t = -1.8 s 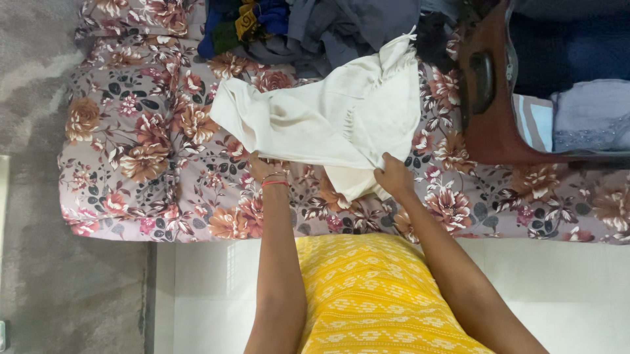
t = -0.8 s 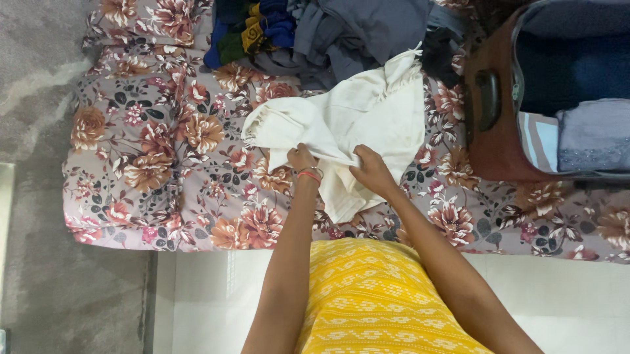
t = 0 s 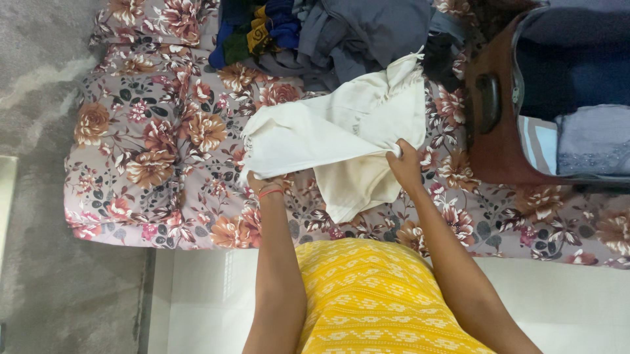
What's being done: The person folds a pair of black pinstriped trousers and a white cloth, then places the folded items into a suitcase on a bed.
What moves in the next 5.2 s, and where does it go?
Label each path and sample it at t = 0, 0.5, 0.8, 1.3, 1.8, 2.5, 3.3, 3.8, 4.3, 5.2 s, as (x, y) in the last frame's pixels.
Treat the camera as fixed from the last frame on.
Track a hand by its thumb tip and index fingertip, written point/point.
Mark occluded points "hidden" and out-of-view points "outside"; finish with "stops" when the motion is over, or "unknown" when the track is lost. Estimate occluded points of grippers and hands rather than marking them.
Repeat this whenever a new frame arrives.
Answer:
white fringed cloth: (343, 136) (347, 132) (353, 126) (351, 124) (351, 124) (352, 123) (352, 122) (354, 128) (356, 133) (383, 140)
left hand: (254, 166)/(260, 155) (311, 124)/(309, 134) (341, 128)/(338, 131) (352, 132)/(346, 138) (352, 136)/(348, 140) (354, 142)/(352, 134) (363, 153)/(363, 139) (336, 155)/(331, 150) (306, 168)/(297, 167) (247, 181)/(257, 186)
right hand: (388, 153)/(394, 151) (391, 141)/(393, 151) (391, 141)/(390, 128) (364, 151)/(360, 122) (358, 143)/(358, 133) (369, 140)/(369, 137) (371, 136)/(370, 137) (396, 124)/(394, 126) (443, 122)/(441, 126) (559, 124)/(550, 119)

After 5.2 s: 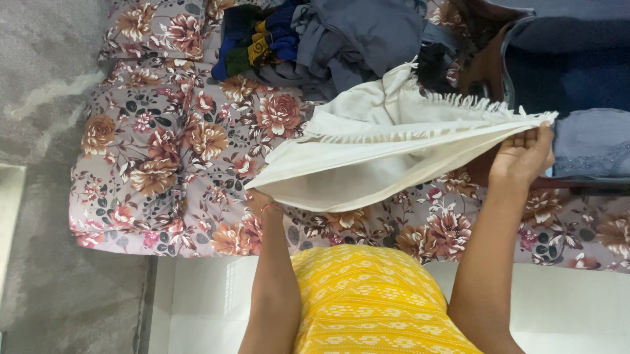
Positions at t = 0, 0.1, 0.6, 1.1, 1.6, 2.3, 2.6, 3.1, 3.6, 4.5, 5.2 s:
white fringed cloth: (379, 146) (380, 145) (376, 144) (376, 144) (368, 143) (375, 146) (374, 141) (371, 143) (375, 136) (360, 168) (395, 109)
left hand: (247, 188)/(257, 193) (248, 192)/(261, 190) (245, 170)/(253, 166) (225, 185)/(226, 179) (294, 200)/(277, 195) (250, 190)/(253, 194) (242, 187)/(237, 182) (248, 173)/(241, 166) (240, 163)/(236, 162) (275, 182)/(252, 176) (293, 103)/(276, 91)
right hand: (546, 125)/(538, 121) (546, 129)/(536, 124) (534, 147)/(527, 146) (547, 155)/(539, 153) (464, 131)/(461, 135) (518, 157)/(514, 157) (527, 164)/(524, 165) (512, 167)/(514, 158) (515, 156)/(513, 161) (447, 177)/(459, 181) (537, 116)/(515, 107)

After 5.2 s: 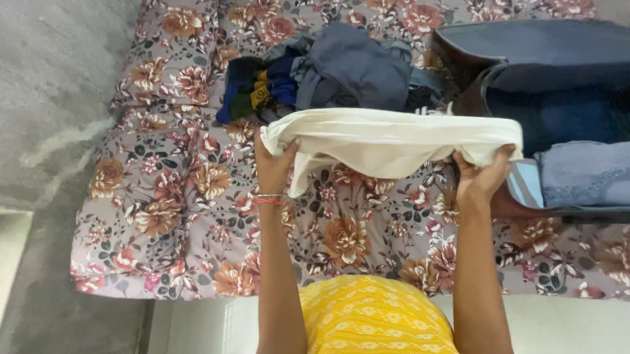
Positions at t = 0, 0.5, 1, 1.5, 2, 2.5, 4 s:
white fringed cloth: (384, 141) (395, 113) (390, 128) (397, 121) (469, 126) (342, 154) (335, 163)
left hand: (291, 138)/(276, 128) (268, 95)/(247, 89) (255, 95)/(231, 89) (283, 92)/(275, 88) (425, 71)/(414, 42) (282, 170)/(276, 176) (289, 220)/(282, 211)
right hand: (511, 143)/(491, 135) (589, 95)/(576, 86) (581, 107)/(586, 97) (565, 102)/(549, 88) (605, 101)/(578, 75) (321, 194)/(330, 185) (323, 229)/(325, 230)

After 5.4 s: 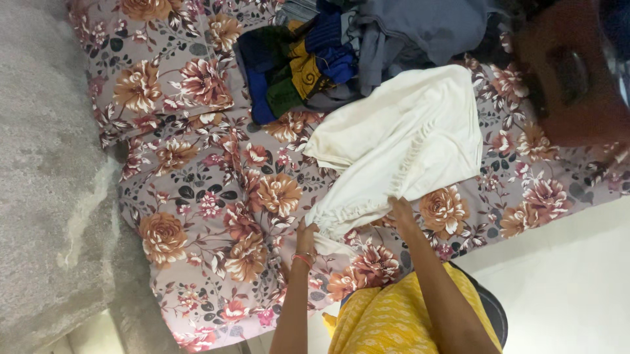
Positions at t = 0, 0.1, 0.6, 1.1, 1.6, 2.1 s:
white fringed cloth: (399, 146) (400, 146) (394, 150) (387, 149) (370, 148) (363, 142)
left hand: (316, 227)/(317, 215) (316, 227)/(317, 215) (319, 233)/(317, 219) (333, 229)/(334, 221) (327, 218)/(327, 203) (313, 208)/(313, 194)
right hand: (390, 198)/(387, 197) (390, 197)/(387, 196) (393, 195)/(392, 195) (409, 179)/(404, 176) (406, 169)/(396, 168) (399, 151)/(396, 141)

